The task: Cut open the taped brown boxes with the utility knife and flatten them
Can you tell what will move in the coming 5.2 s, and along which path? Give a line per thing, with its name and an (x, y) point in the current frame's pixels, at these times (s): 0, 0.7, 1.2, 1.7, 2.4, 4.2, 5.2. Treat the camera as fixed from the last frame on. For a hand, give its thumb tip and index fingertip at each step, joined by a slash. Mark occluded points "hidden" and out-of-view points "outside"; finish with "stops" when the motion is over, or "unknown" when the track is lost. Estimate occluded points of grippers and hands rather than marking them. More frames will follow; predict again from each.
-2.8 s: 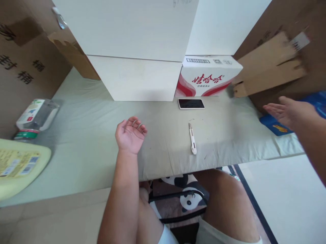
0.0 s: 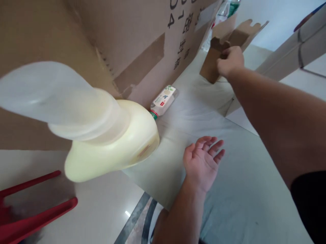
left hand: (194, 143)/(206, 142) outside outside outside outside (311, 203)/(294, 197) outside/(324, 210)

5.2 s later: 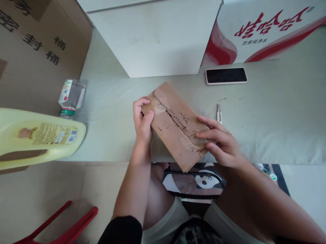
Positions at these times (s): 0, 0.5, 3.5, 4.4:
small taped brown cardboard box: (177, 126) (178, 126) (182, 129) (170, 111)
white utility knife: (219, 115) (219, 125) hidden hidden
left hand: (153, 113)/(148, 105) (151, 112)/(147, 105) (152, 111)/(153, 105) (133, 104)/(146, 101)
right hand: (206, 144)/(197, 139) (218, 125)/(212, 115) unknown

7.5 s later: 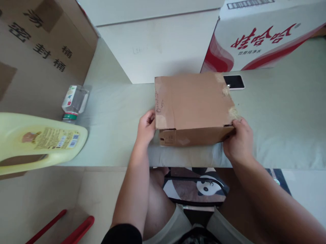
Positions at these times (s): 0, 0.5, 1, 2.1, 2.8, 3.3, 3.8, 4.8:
small taped brown cardboard box: (195, 108) (190, 127) (175, 118) (180, 114) (259, 132) outside outside hidden
left hand: (164, 116)/(160, 116) (157, 116)/(153, 118) unknown
right hand: (232, 120)/(235, 128) (240, 125)/(238, 129) (228, 123)/(228, 124) (215, 123)/(218, 135) (291, 162)/(296, 168) outside (254, 130)/(255, 123) (250, 130)/(247, 121)

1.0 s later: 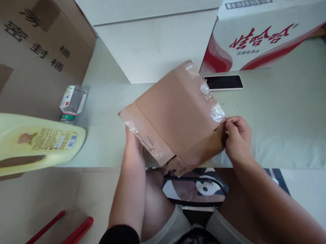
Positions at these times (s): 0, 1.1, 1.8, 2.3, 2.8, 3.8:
small taped brown cardboard box: (174, 119) (178, 115) (258, 133) outside outside hidden
right hand: (226, 123)/(226, 124) (214, 123)/(217, 135) (290, 162)/(294, 168) outside (253, 130)/(254, 123) (249, 130)/(246, 121)

